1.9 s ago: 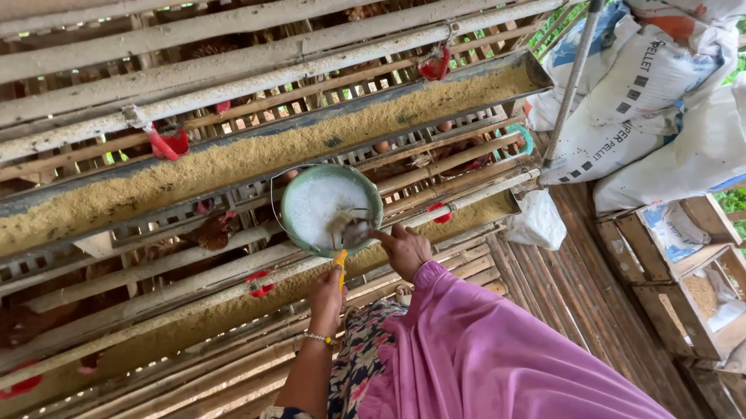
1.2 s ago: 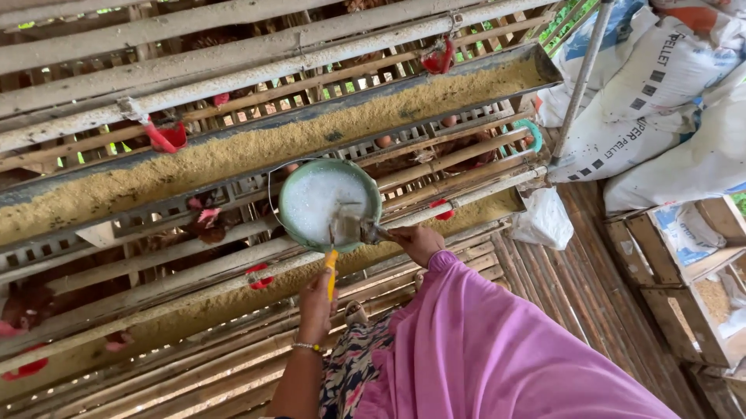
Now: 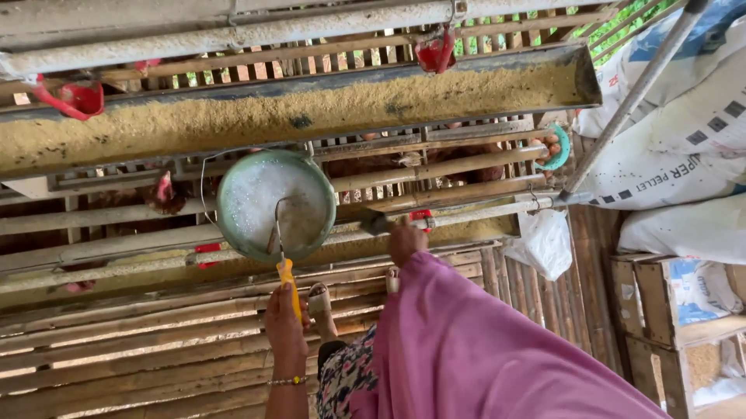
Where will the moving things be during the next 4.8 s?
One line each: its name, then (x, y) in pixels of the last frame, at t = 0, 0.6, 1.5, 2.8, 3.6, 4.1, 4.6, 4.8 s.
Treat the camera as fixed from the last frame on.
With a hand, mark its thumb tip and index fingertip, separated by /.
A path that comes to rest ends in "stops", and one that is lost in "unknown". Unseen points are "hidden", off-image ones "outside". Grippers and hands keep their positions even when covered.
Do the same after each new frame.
yellow-handled paint roller frame: (284, 265) (308, 258) (315, 253) (316, 249) (320, 251) (425, 249) (440, 251) (431, 250)
dark paintbrush: (382, 223) (437, 210) (471, 207) (566, 219) (538, 224) (530, 224) (524, 225) (467, 240)
left hand: (289, 285)/(297, 284) (312, 276)/(323, 279) (322, 271)/(330, 273) (322, 263)/(328, 266) (330, 264)/(332, 267) (428, 271)/(423, 266) (443, 272)/(434, 267) (434, 273)/(427, 267)
right hand: (393, 235)/(378, 227) (449, 230)/(439, 223) (489, 222)/(479, 214) (574, 236)/(563, 227) (544, 243)/(530, 236) (534, 248)/(527, 233) (523, 248)/(520, 233) (477, 266)/(471, 245)

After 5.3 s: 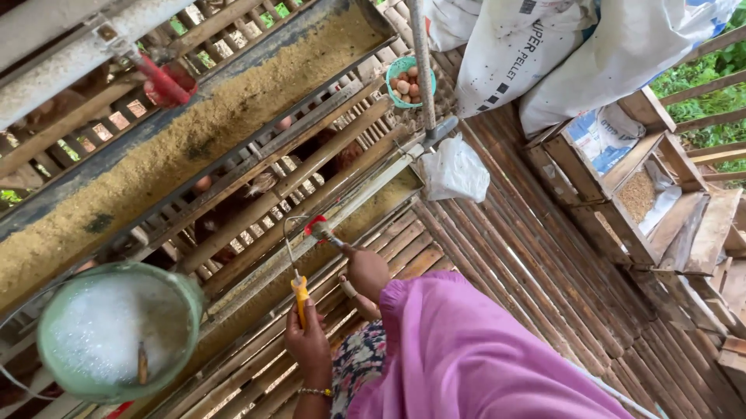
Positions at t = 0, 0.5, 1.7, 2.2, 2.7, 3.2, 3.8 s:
yellow-handled paint roller frame: (298, 283) (283, 301) (309, 281) (360, 234) (377, 214) (371, 216) (334, 243)
dark paintbrush: (332, 239) (352, 229) (356, 236) (404, 187) (441, 177) (436, 158) (409, 171)
left hand: (310, 306)/(306, 301) (291, 321)/(290, 313) (315, 305)/(314, 299) (365, 253)/(360, 250) (383, 235)/(378, 233) (378, 238)/(372, 236) (344, 267)/(337, 260)
right hand: (357, 257)/(353, 260) (369, 240)/(358, 235) (374, 251)/(365, 242) (420, 196)/(415, 191) (448, 193)/(446, 187) (450, 173)/(443, 169) (416, 189)/(408, 184)

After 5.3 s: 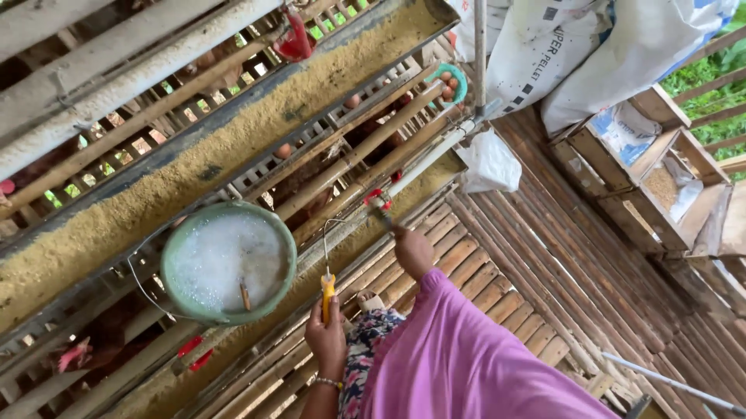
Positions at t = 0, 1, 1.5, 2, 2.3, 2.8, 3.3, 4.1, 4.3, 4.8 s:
yellow-handled paint roller frame: (328, 280) (313, 304) (300, 315) (301, 319) (303, 324) (300, 322) (290, 321) stops
dark paintbrush: (385, 218) (369, 226) (320, 257) (343, 250) (355, 251) (347, 265) (328, 242) (362, 263) (315, 283) (333, 273)
left hand: (337, 301)/(334, 297) (325, 325)/(318, 318) (310, 337)/(307, 329) (311, 347)/(306, 336) (310, 348)/(303, 338) (308, 348)/(298, 336) (300, 352)/(300, 340) (298, 347)/(288, 335) stops
right hand: (397, 239)/(386, 231) (385, 234)/(379, 232) (337, 257)/(340, 261) (358, 267)/(352, 263) (366, 270)/(362, 260) (357, 283)/(351, 274) (335, 246)/(343, 252) (362, 274)/(363, 275) (325, 291)/(315, 291) (340, 293)/(333, 282)

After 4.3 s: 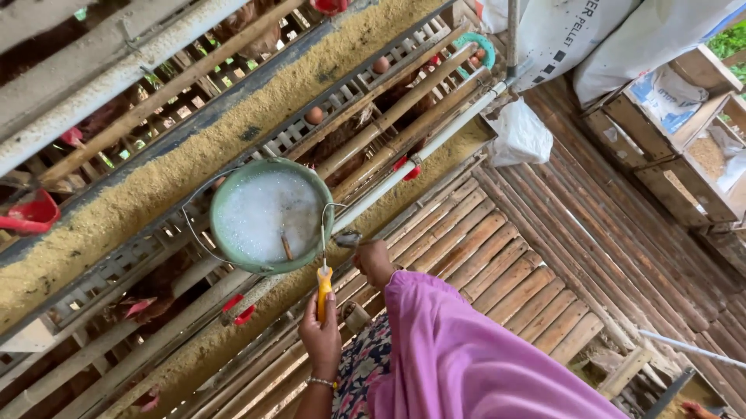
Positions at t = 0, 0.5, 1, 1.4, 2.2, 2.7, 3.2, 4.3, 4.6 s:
yellow-handled paint roller frame: (324, 272) (324, 273) (318, 269) (325, 259) (312, 263) (288, 277) (277, 280) (309, 252) (304, 255)
dark paintbrush: (350, 240) (367, 231) (362, 219) (419, 174) (360, 248) (307, 228) (307, 219) (294, 217) (308, 228)
left hand: (333, 298)/(324, 289) (331, 297)/(324, 288) (328, 293)/(322, 284) (334, 282)/(329, 274) (325, 281)/(326, 277) (302, 293)/(311, 293) (298, 291)/(293, 294) (319, 265)/(319, 268) (312, 267)/(314, 269)
right hand: (359, 247)/(350, 246) (374, 249)/(367, 240) (375, 239)/(365, 232) (421, 181)/(415, 188) (383, 247)/(378, 253) (321, 214)/(327, 214) (317, 215)/(323, 209) (333, 218)/(314, 215) (346, 230)/(320, 228)

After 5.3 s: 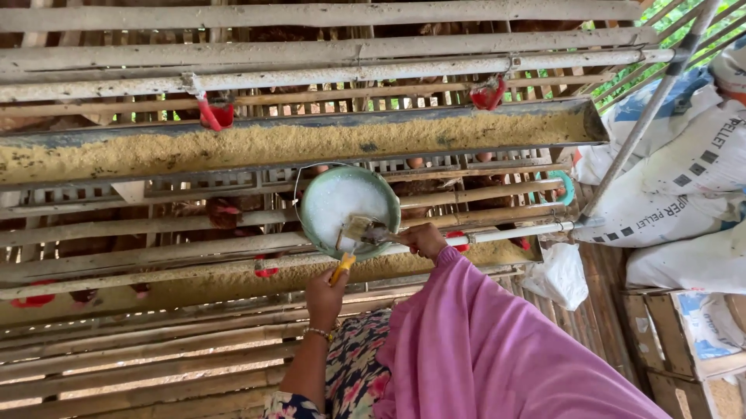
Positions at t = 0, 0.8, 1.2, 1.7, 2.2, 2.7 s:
yellow-handled paint roller frame: (347, 257) (362, 266) (351, 260) (366, 259) (370, 257) (370, 254)
dark paintbrush: (379, 234) (384, 243) (389, 230) (384, 230) (379, 212) (383, 221)
left hand: (347, 273)/(342, 270) (361, 280)/(363, 296) (355, 274)/(355, 281) (365, 273)/(369, 278) (369, 271)/(375, 276) (368, 272)/(380, 280)
right hand: (403, 236)/(401, 232) (404, 256)/(391, 247) (415, 244)/(412, 241) (403, 238)/(401, 234) (405, 231)/(397, 222) (413, 232)/(405, 222)

